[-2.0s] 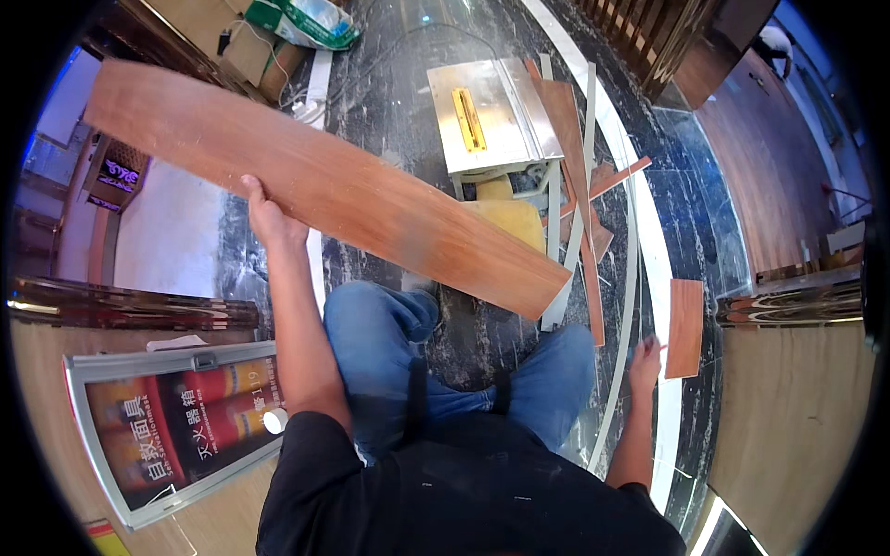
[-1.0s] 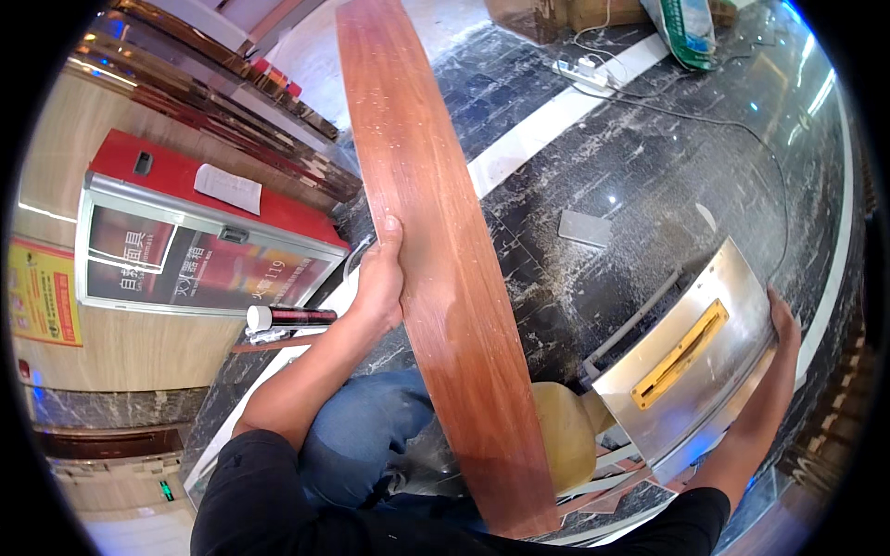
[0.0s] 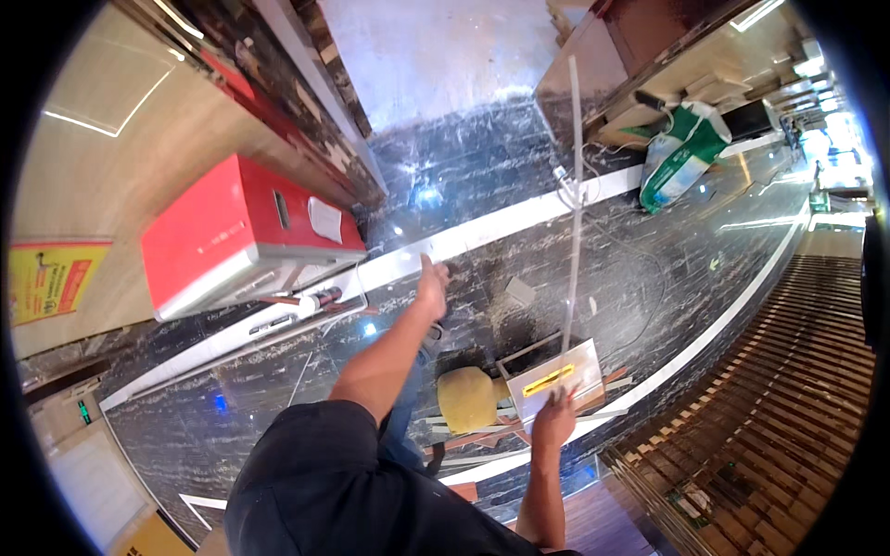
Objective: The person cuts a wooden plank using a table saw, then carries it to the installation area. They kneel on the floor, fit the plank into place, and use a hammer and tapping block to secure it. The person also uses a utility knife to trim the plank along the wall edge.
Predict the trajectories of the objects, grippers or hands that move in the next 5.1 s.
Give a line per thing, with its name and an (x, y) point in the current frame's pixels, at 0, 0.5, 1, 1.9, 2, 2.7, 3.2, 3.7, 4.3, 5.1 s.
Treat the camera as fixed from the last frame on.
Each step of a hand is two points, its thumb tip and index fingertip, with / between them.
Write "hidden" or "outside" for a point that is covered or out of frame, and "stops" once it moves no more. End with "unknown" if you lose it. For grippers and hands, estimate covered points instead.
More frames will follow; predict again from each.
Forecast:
long wooden floor plank: (576, 250) (581, 236) (539, 101) outside outside outside outside outside outside outside
red pencil: (573, 391) (621, 386) hidden hidden hidden outside outside outside outside hidden
left hand: (425, 252)/(442, 260) (409, 248)/(403, 246) (393, 227)/(392, 236) outside outside outside outside outside outside outside
right hand: (553, 395)/(561, 386) (589, 380)/(590, 383) (577, 163)/(592, 169) outside outside outside outside outside outside outside

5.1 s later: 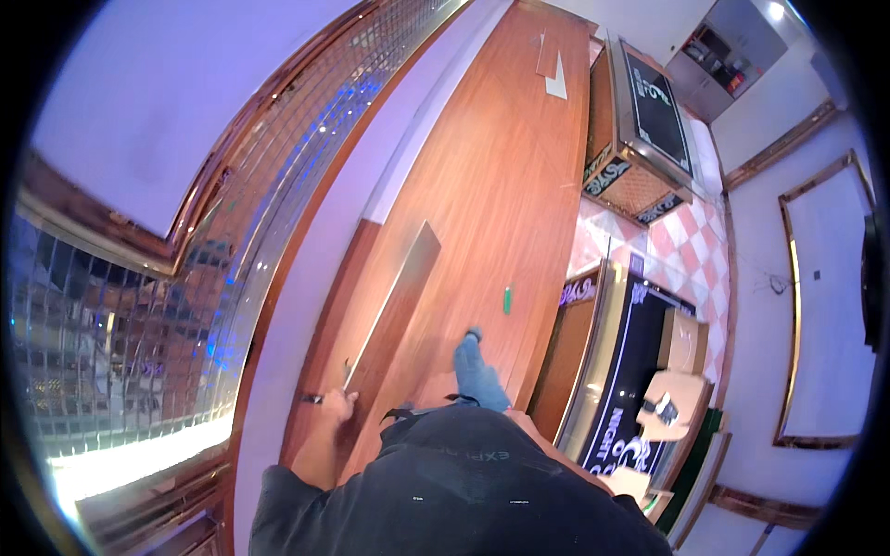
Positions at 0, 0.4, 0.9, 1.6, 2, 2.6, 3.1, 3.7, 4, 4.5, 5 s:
long wooden floor plank: (380, 334) (417, 272) (452, 153) (449, 127) (444, 143) (426, 153) (409, 154) stops
left hand: (353, 397)/(341, 399) (410, 309)/(397, 319) (446, 166)/(438, 174) (447, 123)/(440, 133) (436, 125)/(435, 138) (427, 181)/(426, 186) (402, 181)/(401, 182) (401, 185)/(398, 187) (400, 185)/(396, 186) (401, 182)/(397, 184) (400, 189)/(395, 203)
right hand: (495, 407)/(496, 414) (555, 285)/(557, 294) (578, 125)/(582, 131) (488, 132)/(485, 131) (466, 113)/(463, 116) (457, 97)/(454, 102) (447, 93)/(444, 96) stops

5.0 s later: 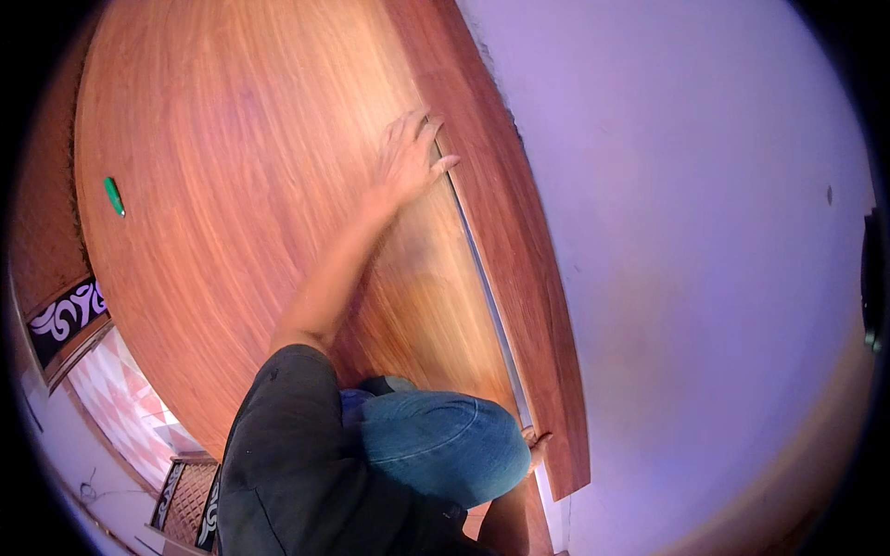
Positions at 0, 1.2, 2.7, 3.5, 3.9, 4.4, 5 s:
long wooden floor plank: (517, 257) (505, 228) (500, 254) (514, 322) (508, 332) (515, 358) (516, 354)
left hand: (454, 158)/(434, 121) (446, 156)/(439, 117) (445, 146)/(439, 109) (476, 250)/(460, 190) (453, 221)/(445, 161) (459, 268)/(465, 211) (465, 258)/(472, 199)
right hand: (550, 436)/(547, 427) (547, 447)/(537, 435) (535, 417)/(530, 404) (522, 392)/(512, 384) (521, 401)/(505, 400) (556, 439)/(553, 443) (567, 445)/(557, 444)

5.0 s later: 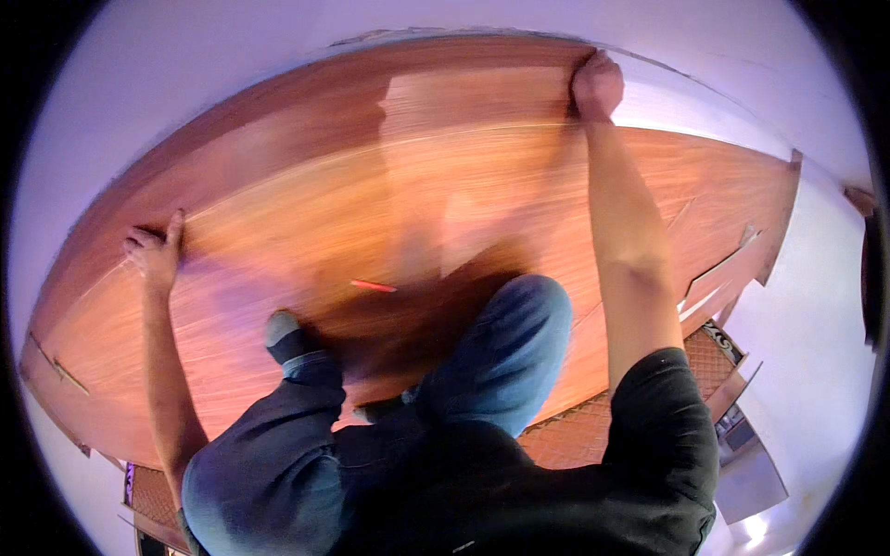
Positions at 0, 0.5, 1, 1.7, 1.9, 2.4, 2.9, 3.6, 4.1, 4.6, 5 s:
long wooden floor plank: (364, 97) (374, 99) (371, 95) (150, 205) stops
claw hammer: (71, 378) (71, 378) (71, 378) (71, 378) (71, 378) (71, 378) (71, 378) (71, 378) (71, 378) (47, 358) (42, 331)
black metal pull bar: (44, 356) (44, 356) (44, 356) (44, 356) (44, 356) (44, 356) (44, 356) (44, 356) (44, 356) (44, 356) (48, 334)
left hand: (178, 218)/(129, 228) (172, 226)/(127, 223) (207, 186)/(182, 120) (226, 209)/(193, 166) (204, 278)/(174, 256) (189, 411)/(192, 424) (190, 398)/(190, 413) (148, 407)/(147, 411) (119, 404)/(121, 411) stops
right hand: (600, 51)/(594, 65) (593, 54)/(587, 65) (598, 60)/(602, 64) (391, 260)/(399, 253) (382, 208)/(400, 195) (189, 298)/(193, 278) (104, 321)/(104, 301) (82, 346)/(69, 337) (83, 348)/(70, 340) (43, 324)/(44, 323) (42, 321)/(39, 306)

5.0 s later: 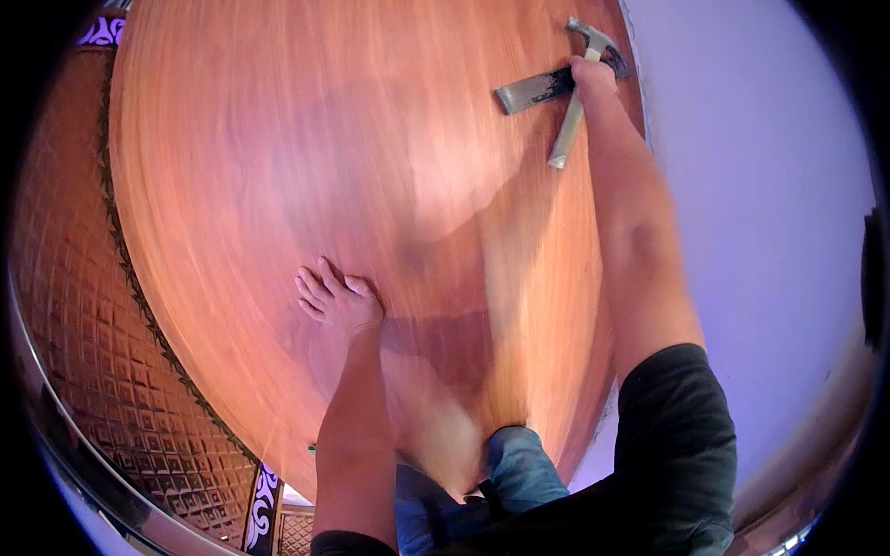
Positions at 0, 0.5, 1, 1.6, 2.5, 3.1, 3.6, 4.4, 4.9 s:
claw hammer: (580, 95) (578, 363) (528, 501) (500, 508) (533, 504) (553, 468) (546, 465) (520, 481) (535, 479)
black metal pull bar: (553, 86) (564, 367) (521, 499) (503, 504) (535, 497) (553, 461) stops
left hand: (346, 274)/(319, 260) (344, 248)/(318, 230) (301, 233)/(271, 208) (482, 399)/(488, 384) (565, 436)/(585, 428) stops
right hand: (567, 59)/(588, 72) (551, 331)/(555, 326) (522, 480)/(515, 467) (503, 493)/(503, 486) (530, 488)/(528, 488) (547, 454)/(547, 456) (539, 455)/(543, 456) (515, 471)/(517, 463) (527, 469)/(535, 464)

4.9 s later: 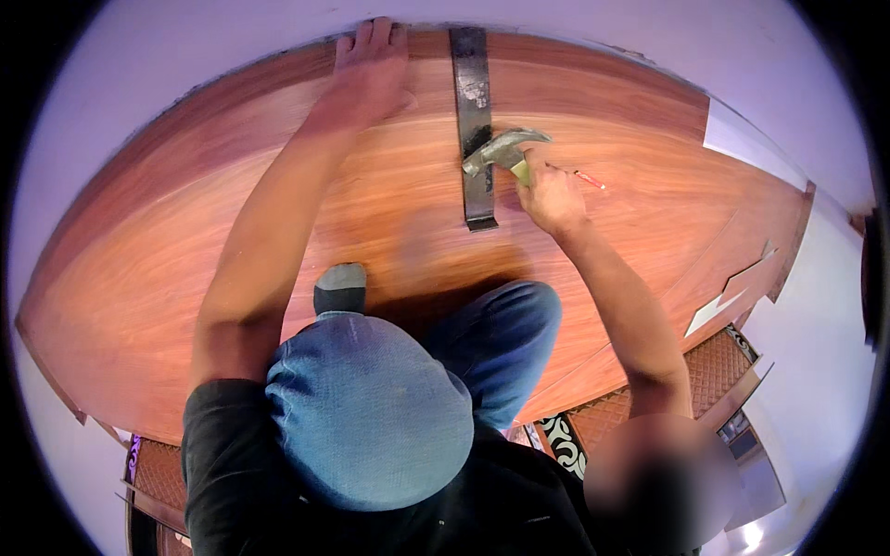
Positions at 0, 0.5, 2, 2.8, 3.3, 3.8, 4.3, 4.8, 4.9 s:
claw hammer: (535, 183) (532, 212) (329, 176) (318, 155) (373, 215) (371, 217) (377, 223) (383, 237) (385, 224)
black metal pull bar: (474, 122) (474, 122) (314, 170) (307, 154) (298, 154) stops
left hand: (406, 99)/(400, 28) (413, 97)/(409, 29) (247, 105)/(238, 73) (255, 117)/(247, 65) (251, 128)/(241, 68) (249, 128)/(239, 73) (252, 124)/(242, 66) (264, 128)/(242, 73) (264, 125)/(241, 71)
right hand: (519, 180)/(525, 152) (508, 210)/(512, 180) (306, 168)/(322, 145) (296, 152)/(318, 132) (360, 216)/(361, 178) (363, 223)/(357, 183) (367, 234)/(366, 192) (353, 232)/(355, 199) (356, 220)/(362, 191)

